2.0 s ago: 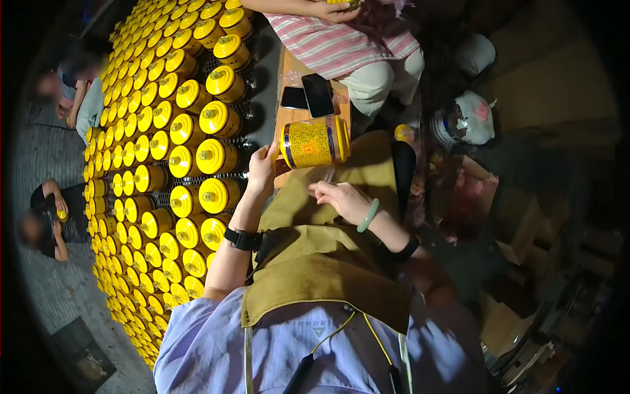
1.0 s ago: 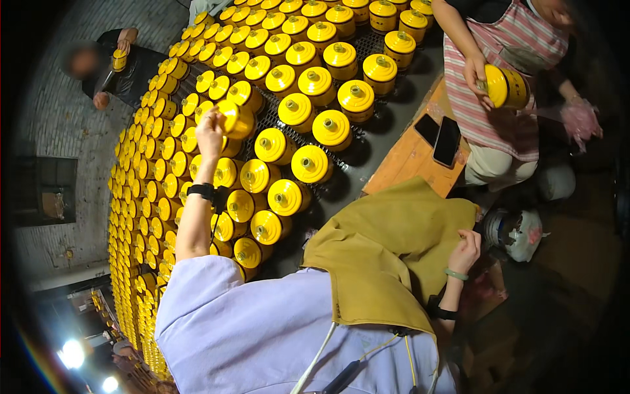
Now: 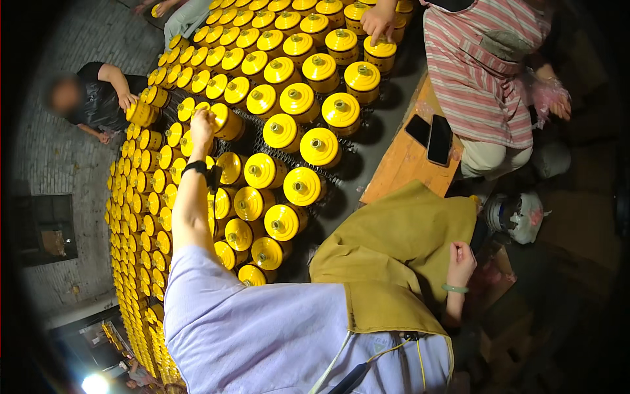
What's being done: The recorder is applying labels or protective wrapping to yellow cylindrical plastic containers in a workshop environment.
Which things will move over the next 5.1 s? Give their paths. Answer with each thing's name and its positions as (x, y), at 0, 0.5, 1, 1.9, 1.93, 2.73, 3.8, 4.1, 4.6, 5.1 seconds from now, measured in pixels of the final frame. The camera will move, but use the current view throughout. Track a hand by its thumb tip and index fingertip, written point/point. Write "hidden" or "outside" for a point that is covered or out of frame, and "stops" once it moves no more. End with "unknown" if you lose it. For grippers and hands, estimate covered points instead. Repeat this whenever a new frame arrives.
yellow patterned bottle: (225, 122) (346, 172) (416, 210) (424, 208) (424, 208) (428, 205) (462, 189) (448, 150) (229, 100) (224, 144)
clear plastic film: hidden hidden hidden hidden hidden (428, 205) (504, 188) (466, 224) (463, 224) (473, 233)
left hand: (211, 112)/(208, 108) (337, 134)/(318, 140) (419, 185)/(410, 184) (420, 176)/(415, 174) (421, 176)/(415, 173) (424, 170)/(415, 167) (441, 147)/(444, 150) (416, 122)/(420, 129) (200, 111)/(200, 109) (212, 139)/(206, 138)
right hand: (454, 244)/(456, 244) (400, 224)/(417, 195) (414, 231)/(426, 200) (428, 215)/(434, 206) (428, 216)/(434, 207) (437, 212)/(442, 207) (525, 210)/(525, 198) (484, 235)/(503, 221) (476, 227)/(478, 223) (479, 232)/(478, 222)

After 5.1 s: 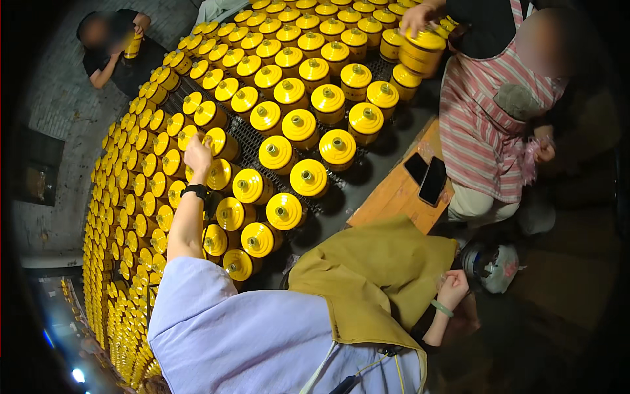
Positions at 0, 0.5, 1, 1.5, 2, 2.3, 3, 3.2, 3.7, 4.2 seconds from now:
yellow patterned bottle: (219, 174) (259, 118) (268, 114) (408, 213) (395, 244) (397, 246) (401, 242) (405, 233) (424, 227) (291, 113)
clear plastic film: hidden hidden hidden hidden hidden hidden (408, 243) (406, 241) (466, 244) (443, 272)
left hand: (210, 137)/(205, 134) (250, 109)/(248, 104) (237, 101)/(240, 92) (397, 176)/(390, 178) (404, 212)/(399, 212) (404, 216)/(400, 213) (409, 209)/(400, 204) (405, 199)/(395, 196) (417, 186)/(414, 193) (253, 107)/(254, 105)
right hand: (451, 280)/(451, 270) (444, 300)/(454, 287) (456, 280)/(470, 269) (394, 240)/(435, 207) (410, 253)/(421, 241) (407, 253)/(418, 244) (420, 246)/(418, 247) (419, 255)/(419, 253) (493, 255)/(496, 235) (439, 273)/(453, 267)

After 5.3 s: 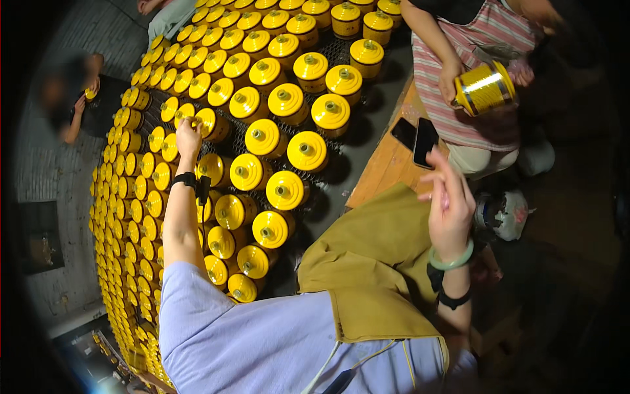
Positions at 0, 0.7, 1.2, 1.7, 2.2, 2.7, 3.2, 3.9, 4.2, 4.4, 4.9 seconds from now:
yellow patterned bottle: hidden (215, 121) (395, 179) (421, 197) (409, 224) (411, 222) (415, 208) (447, 180) (447, 174) (451, 171) (456, 205)
clear plastic film: hidden hidden hidden hidden hidden hidden (413, 217) (434, 207) (443, 202) (453, 197) hidden
left hand: (200, 124)/(195, 120) (179, 108)/(184, 106) (373, 142)/(370, 145) (414, 159)/(419, 161) (404, 188)/(399, 190) (405, 184)/(398, 186) (401, 175)/(390, 172) (418, 169)/(414, 168) (412, 167)/(412, 172) (414, 166)/(416, 173) (425, 169)/(429, 176)
right hand: (442, 180)/(436, 157) (465, 166)/(472, 137) (397, 222)/(437, 184) (436, 225)/(431, 214) (415, 222)/(423, 210) (419, 224)/(427, 217) (428, 222)/(426, 221) (437, 210)/(450, 202) (438, 208)/(441, 204) (441, 214)/(444, 211) (493, 186)/(504, 163)

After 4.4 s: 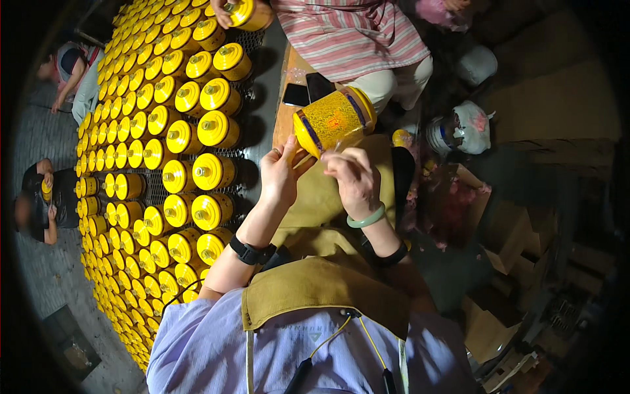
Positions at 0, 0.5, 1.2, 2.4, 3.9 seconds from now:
yellow patterned bottle: (335, 121) (344, 153) (319, 125) (323, 117) (153, 160)
clear plastic film: (338, 148) hidden hidden (369, 102) hidden
left hand: (289, 137)/(300, 141) (288, 137)/(300, 140) (271, 131)/(284, 138) (278, 137)/(288, 138) (122, 184)/(124, 174)
right hand: (333, 170)/(331, 166) (377, 115)/(385, 84) (353, 143)/(366, 123) (373, 118)/(380, 116) (390, 160)/(397, 145)

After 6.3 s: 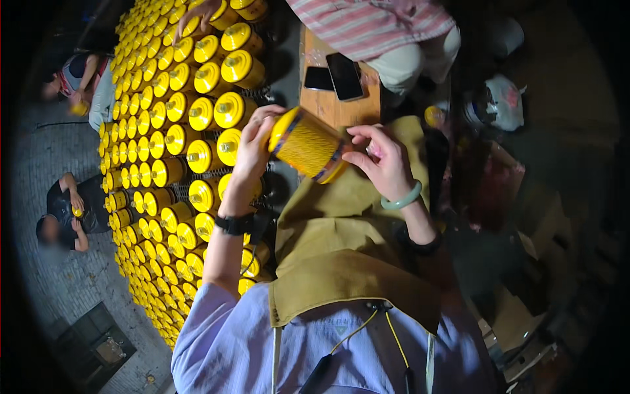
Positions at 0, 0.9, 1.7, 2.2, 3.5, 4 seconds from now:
yellow patterned bottle: (309, 145) (347, 164) (353, 145) (346, 136) hidden hidden
clear plastic film: hidden hidden (353, 167) (399, 106) hidden hidden
left hand: (268, 122)/(277, 116) (324, 134)/(330, 134) (322, 123)/(317, 128) (293, 108)/(306, 112) (167, 208)/(159, 212) (162, 182)/(161, 187)
right hand: (349, 160)/(355, 138) (351, 166)/(356, 155) (375, 167)/(373, 164) (447, 109)/(441, 82) (429, 148)/(436, 153) (421, 153)/(413, 141)

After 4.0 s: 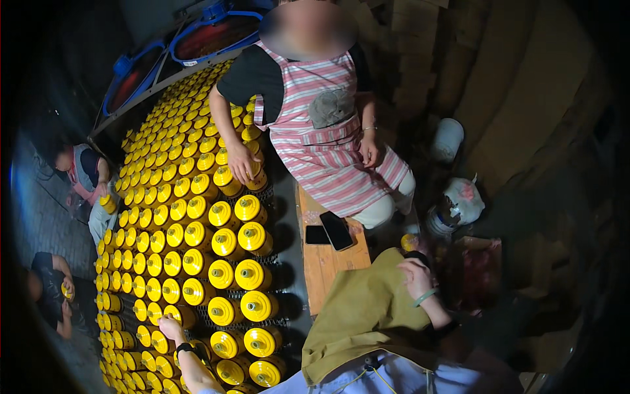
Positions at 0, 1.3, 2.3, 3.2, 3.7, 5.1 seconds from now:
yellow patterned bottle: (178, 317) (351, 298) (352, 294) (342, 263) (238, 280) hidden
clear plastic film: hidden hidden (360, 286) (367, 286) (392, 273) hidden
left hand: (169, 315)/(166, 320) (330, 280)/(337, 280) (331, 276)/(333, 278) (302, 262)/(312, 266) (206, 294)/(206, 289) (176, 300)/(175, 291)
right hand: (408, 273)/(400, 266) (355, 296)/(352, 284) (360, 293)/(358, 285) (364, 281)/(356, 283) (394, 275)/(387, 265) (346, 295)/(347, 289)

